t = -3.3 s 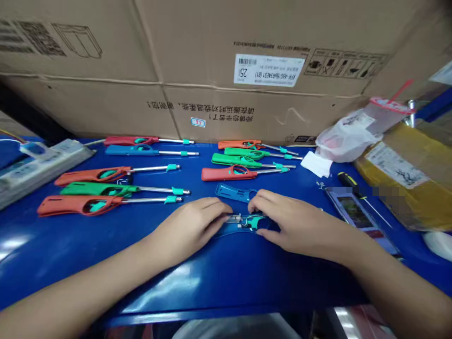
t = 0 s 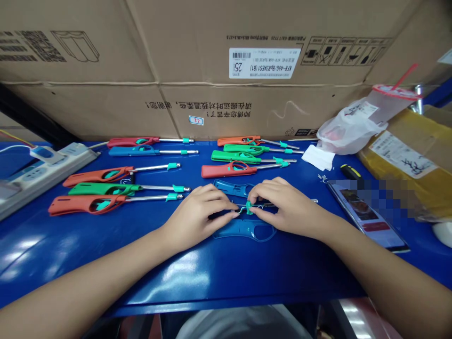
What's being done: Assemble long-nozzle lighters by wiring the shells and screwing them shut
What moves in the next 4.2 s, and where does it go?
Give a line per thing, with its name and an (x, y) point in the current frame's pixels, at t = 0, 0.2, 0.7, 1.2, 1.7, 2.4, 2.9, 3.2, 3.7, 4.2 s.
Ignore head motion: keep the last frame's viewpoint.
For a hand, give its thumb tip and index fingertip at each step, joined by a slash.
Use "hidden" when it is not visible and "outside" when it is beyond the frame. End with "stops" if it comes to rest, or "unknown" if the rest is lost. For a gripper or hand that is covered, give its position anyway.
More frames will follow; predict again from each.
blue lighter shell half: (244, 230) (244, 230) (244, 230) (248, 228) (245, 218) (240, 206) (243, 206) (247, 203) (242, 198) (242, 198)
blue lighter shell half: (235, 189) (235, 189) (242, 186) (247, 183) (239, 212) (245, 229) (249, 225) stops
metal lighter nozzle with wires: (272, 205) (272, 206) (271, 208) (271, 208) (271, 208) (271, 208) (271, 208) (271, 208) (271, 208) (281, 186)
clear lighter gas tank: (226, 210) (226, 211) (228, 204) (228, 204) (228, 204) (228, 204) (228, 204) (228, 204) (217, 186) (222, 184)
green plastic trigger: (250, 207) (249, 209) (251, 211) (251, 211) (251, 211) (246, 193) (262, 178) (266, 184) (264, 200) (269, 211)
left hand: (236, 215)/(239, 211) (234, 215)/(237, 213) (223, 201)/(230, 192) (234, 235)/(236, 213) (230, 212)/(231, 198) (233, 234)/(231, 226) (226, 213)/(230, 205) (229, 210)/(230, 204) (217, 190)/(222, 186) (214, 187)/(220, 185)
right hand: (253, 209)/(253, 209) (251, 213)/(251, 208) (266, 195)/(263, 194) (264, 192)/(261, 188) (271, 213)/(274, 211) (253, 189)/(244, 192) (273, 178)/(273, 182) (277, 186)/(280, 192) (274, 200)/(278, 207) (284, 189)/(279, 185)

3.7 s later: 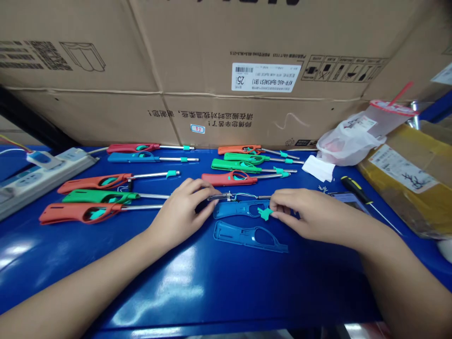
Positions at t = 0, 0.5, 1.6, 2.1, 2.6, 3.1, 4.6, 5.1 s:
blue lighter shell half: (242, 209) (242, 209) (247, 212) (246, 206) (246, 206) (246, 206) (246, 206) (242, 195)
metal lighter nozzle with wires: (265, 197) (282, 198) (290, 189) (286, 192) (282, 201) (283, 207) (274, 218) (274, 218)
clear lighter gas tank: (218, 197) (222, 194) (239, 202) (251, 204) (227, 200) (226, 205) (221, 207) (222, 207)
green plastic trigger: (265, 213) (271, 226) stops
left hand: (217, 201)/(222, 197) (214, 197)/(220, 195) (226, 214)/(230, 201) (236, 219)/(241, 199) (231, 208)/(233, 205) (229, 214)/(233, 209) (224, 213)/(228, 208) (220, 206)/(227, 200)
right hand: (276, 213)/(279, 220) (286, 201)/(280, 196) (285, 192)/(286, 190) (281, 193)/(281, 192) (276, 203)/(277, 203) (278, 209)/(276, 209) (268, 203)/(264, 205) (267, 200)/(258, 195)

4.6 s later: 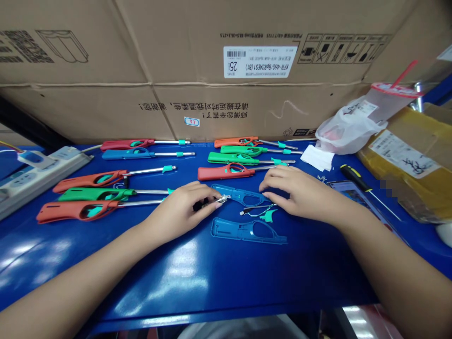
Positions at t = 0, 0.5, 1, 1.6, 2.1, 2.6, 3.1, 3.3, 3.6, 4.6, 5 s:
blue lighter shell half: (240, 197) (238, 187) stops
blue lighter shell half: (247, 232) (247, 232) (247, 232) (247, 232) (246, 232) (245, 226) (238, 229) stops
green plastic trigger: (268, 217) (268, 217) (268, 217) (268, 217) (268, 216) (248, 204) (238, 214) (237, 213) (241, 217) (251, 222) (250, 223)
left hand: (221, 205)/(225, 201) (217, 199)/(224, 193) (214, 204)/(223, 200) (218, 205)/(230, 203) (228, 242)/(233, 224) (236, 230)/(241, 201) (232, 218)/(237, 214) (234, 217)/(235, 217) (238, 224)/(237, 221) (233, 236)/(237, 222) (232, 236)/(237, 222)
right hand: (265, 194)/(261, 196) (264, 191)/(256, 186) (263, 194)/(261, 197) (266, 200)/(268, 204) (281, 212)/(274, 215) (261, 203)/(260, 205) (250, 208)/(246, 207) (247, 220)/(242, 212) (252, 220)/(254, 225) (268, 226)/(277, 235) (266, 226)/(275, 236)

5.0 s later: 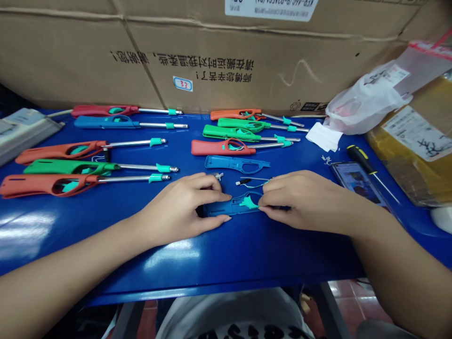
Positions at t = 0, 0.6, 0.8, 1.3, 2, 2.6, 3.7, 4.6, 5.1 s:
blue lighter shell half: (233, 206) (233, 206) (237, 205) (237, 207) (231, 206) (231, 199) stops
metal lighter nozzle with wires: (263, 180) (263, 180) (274, 180) (285, 177) (286, 183) (289, 183) (283, 191) (282, 188) (285, 188)
green plastic trigger: (249, 202) (236, 195) stops
left hand: (227, 216)/(233, 201) (227, 215)/(233, 201) (227, 215)/(234, 201) (223, 215)/(231, 202) (218, 211)/(223, 199) (218, 207)/(222, 195) stops
right hand: (265, 207)/(273, 216) (264, 204)/(269, 209) (271, 184)/(271, 187) (282, 180)/(282, 180) (269, 184)/(271, 184) (272, 190)/(273, 189) (273, 194)/(269, 201) (271, 191)/(261, 195) (272, 188)/(261, 192)

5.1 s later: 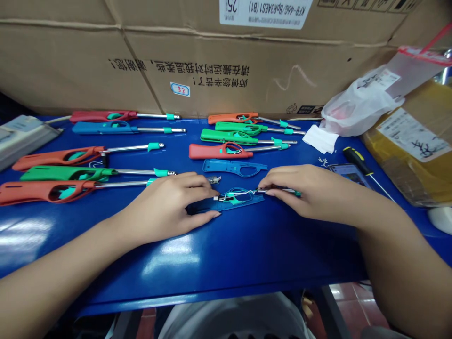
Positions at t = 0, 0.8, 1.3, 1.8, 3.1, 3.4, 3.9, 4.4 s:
metal lighter nozzle with wires: (281, 191) (279, 192) (278, 192) (277, 194) hidden (280, 189) (275, 185) (268, 193)
left hand: (216, 213)/(219, 198) (218, 208)/(221, 198) (220, 208)/(218, 214) (219, 201)/(222, 199) (220, 203)/(223, 199) (217, 192)/(218, 189) (212, 185)/(208, 200) (218, 191)/(223, 173)

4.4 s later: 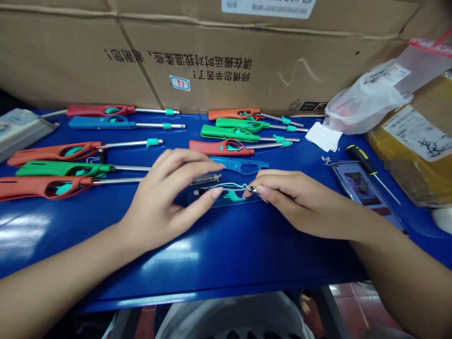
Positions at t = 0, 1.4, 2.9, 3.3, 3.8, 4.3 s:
metal lighter nozzle with wires: (270, 192) (255, 202) (251, 207) (247, 207) (247, 207) (275, 194)
left hand: (218, 189)/(223, 171) (227, 206)/(231, 203) (227, 214)/(230, 211) (230, 216)/(236, 204) (228, 213)/(238, 200) (223, 210)/(230, 181)
right hand: (254, 190)/(259, 207) (244, 205)/(232, 207) (235, 213)/(241, 214) (237, 212)/(243, 212) (240, 211)/(243, 211) (262, 198)/(261, 198)

